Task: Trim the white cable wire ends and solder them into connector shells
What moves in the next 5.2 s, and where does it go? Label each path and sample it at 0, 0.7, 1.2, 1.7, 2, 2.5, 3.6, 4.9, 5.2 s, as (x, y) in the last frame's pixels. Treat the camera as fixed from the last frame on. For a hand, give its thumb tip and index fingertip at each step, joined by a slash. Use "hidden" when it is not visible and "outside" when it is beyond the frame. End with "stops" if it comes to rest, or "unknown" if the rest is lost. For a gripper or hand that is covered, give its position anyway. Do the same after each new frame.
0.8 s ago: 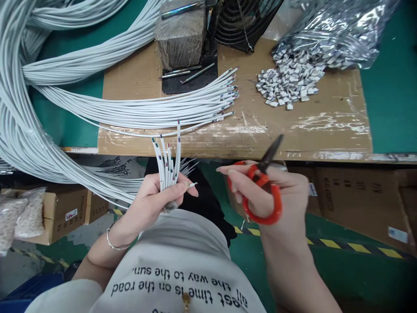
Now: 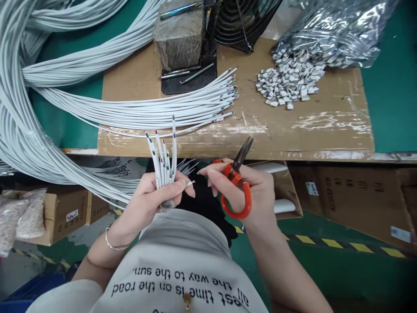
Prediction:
red-handled scissors: (234, 172) (219, 212) (230, 185) (239, 184) (214, 197) (214, 200) (229, 200) (218, 199) (219, 199)
left hand: (189, 180)/(191, 195) (191, 184)/(189, 201) (191, 180)/(191, 197) (188, 179)/(193, 192) (189, 178)/(192, 188) stops
right hand: (208, 170)/(205, 180) (207, 190)/(206, 206) (200, 183)/(196, 181) (210, 174)/(222, 192) (196, 194)/(223, 208) (200, 193)/(226, 208) (212, 189)/(241, 208) (215, 189)/(235, 213) (213, 188)/(233, 213)

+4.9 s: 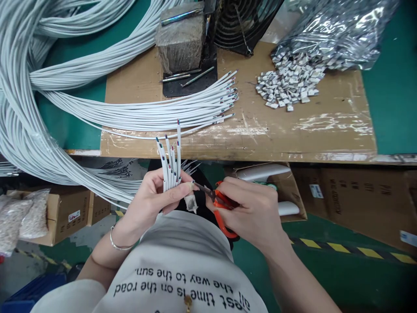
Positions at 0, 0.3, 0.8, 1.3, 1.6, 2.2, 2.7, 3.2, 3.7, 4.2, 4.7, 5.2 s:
red-handled scissors: (219, 200) (219, 200) (216, 198) (295, 180) (262, 189) (242, 192) (235, 191) (231, 191) (281, 182) (230, 185) (238, 172) (226, 202)
left hand: (196, 184)/(193, 185) (196, 185)/(192, 186) (200, 183)/(194, 186) (196, 185)/(191, 190) (196, 182)/(193, 189) (193, 181)/(195, 192) (191, 179)/(193, 197) (190, 178)/(195, 191) (183, 174)/(181, 176) (196, 186)/(182, 181) (196, 183)/(183, 193) (196, 179)/(196, 186)
right hand: (215, 190)/(236, 214) (214, 189)/(234, 214) (212, 188)/(227, 214) (272, 166)/(273, 197) (238, 170)/(256, 201) (217, 177)/(226, 193) (207, 180)/(204, 185) (199, 182)/(199, 188) (246, 172)/(248, 184) (200, 179)/(198, 177) (205, 171)/(216, 190) (197, 196)/(228, 208)

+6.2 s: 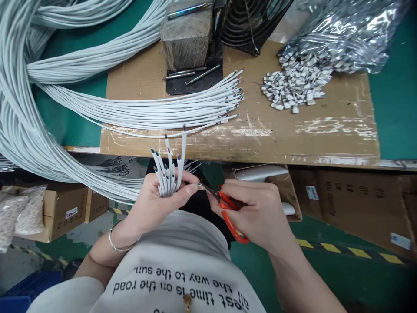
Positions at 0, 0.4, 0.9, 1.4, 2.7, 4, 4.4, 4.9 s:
red-handled scissors: (225, 203) (245, 185) (227, 187) (253, 172) (233, 163) (236, 173) (251, 172) (232, 182)
small bunch of white cables: (169, 176) (170, 171) (169, 170) (167, 170) (181, 174) (171, 175) (161, 172) (163, 172)
left hand: (198, 184)/(198, 188) (196, 178)/(200, 188) (193, 178)/(193, 195) (190, 176)/(192, 197) (194, 189)/(188, 184) (197, 183)/(196, 188) (188, 175)/(192, 188) (190, 178)/(192, 191)
right hand: (218, 195)/(244, 214) (214, 178)/(216, 185) (194, 183)/(193, 181) (219, 164)/(214, 171) (197, 163)/(203, 156) (201, 174)/(209, 182) (216, 165)/(211, 171) (193, 180)/(195, 181)

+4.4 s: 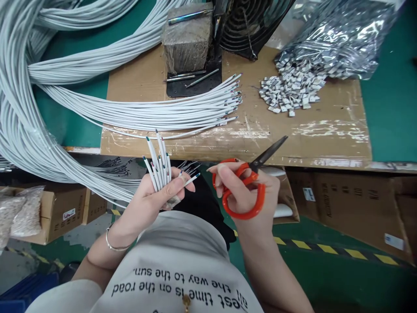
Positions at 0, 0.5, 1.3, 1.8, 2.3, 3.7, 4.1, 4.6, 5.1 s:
red-handled scissors: (250, 173) (231, 183) (313, 189) (221, 193) (247, 177) (234, 205) (265, 184) (228, 191) (229, 206)
small bunch of white cables: (162, 173) (164, 173) (169, 169) (183, 180) (177, 177) (178, 179) (170, 175) (171, 177) (165, 175)
left hand: (188, 175)/(192, 188) (190, 179)/(192, 192) (193, 176)/(187, 178) (207, 194)/(184, 197) (201, 189)/(190, 193) (200, 191)/(198, 207) (195, 185)/(193, 203) (197, 187)/(195, 204) (193, 180)/(197, 192)
right hand: (215, 166)/(210, 171) (193, 180)/(195, 181) (270, 174)/(275, 182) (194, 184)/(195, 191) (214, 169)/(214, 187) (210, 191)/(201, 201) (226, 178)/(226, 177) (190, 191)/(194, 197) (199, 200)/(229, 209)

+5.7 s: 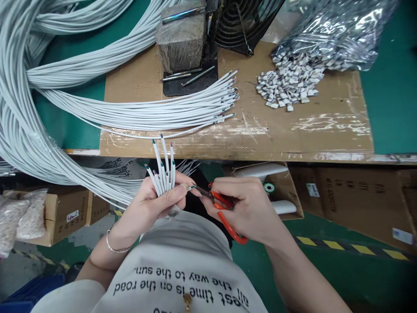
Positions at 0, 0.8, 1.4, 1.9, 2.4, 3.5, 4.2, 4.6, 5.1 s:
red-handled scissors: (219, 202) (235, 195) (223, 182) (225, 183) (270, 169) (226, 202) (243, 188) stops
small bunch of white cables: (165, 176) (164, 174) (181, 178) (173, 175) (167, 177) (170, 180) (170, 177) (171, 176) (164, 170)
left hand: (193, 183)/(194, 187) (193, 180)/(196, 190) (202, 190)/(196, 207) (197, 182)/(201, 194) (197, 182)/(202, 192) (199, 184)/(200, 189) (199, 181)/(202, 191) (199, 183)/(203, 195) (188, 170)/(194, 187)
right hand: (205, 196)/(233, 209) (210, 178)/(244, 205) (186, 180)/(195, 179) (189, 181)/(200, 185) (230, 161)/(233, 178) (211, 197)/(234, 216) (214, 178)/(224, 195) (206, 182)/(201, 188) (213, 182)/(213, 189)

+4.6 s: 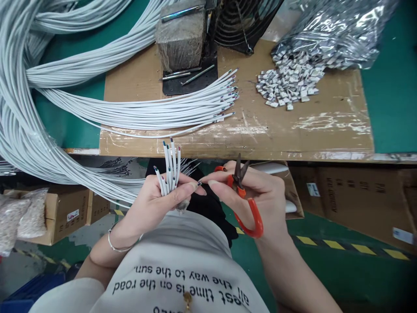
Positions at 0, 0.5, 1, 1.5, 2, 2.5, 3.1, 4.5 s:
red-handled scissors: (240, 190) (242, 190) (284, 183) (211, 183) (221, 181) (237, 182) (223, 202) (232, 167)
small bunch of white cables: (170, 176) (163, 169) (169, 163) (178, 172) (177, 174) (172, 175) (172, 175) (180, 176)
left hand: (198, 182)/(202, 194) (187, 170)/(194, 187) (177, 173)/(175, 176) (190, 183)/(180, 184) (193, 191)/(185, 193) (194, 182)/(198, 190) (200, 188)/(196, 191) (193, 183)/(202, 187)
right hand: (206, 181)/(200, 187) (212, 181)/(212, 188) (248, 171)/(251, 175) (186, 178)/(185, 176) (187, 184)/(192, 188) (212, 174)/(224, 192) (207, 198)/(237, 213) (191, 164)/(207, 178)

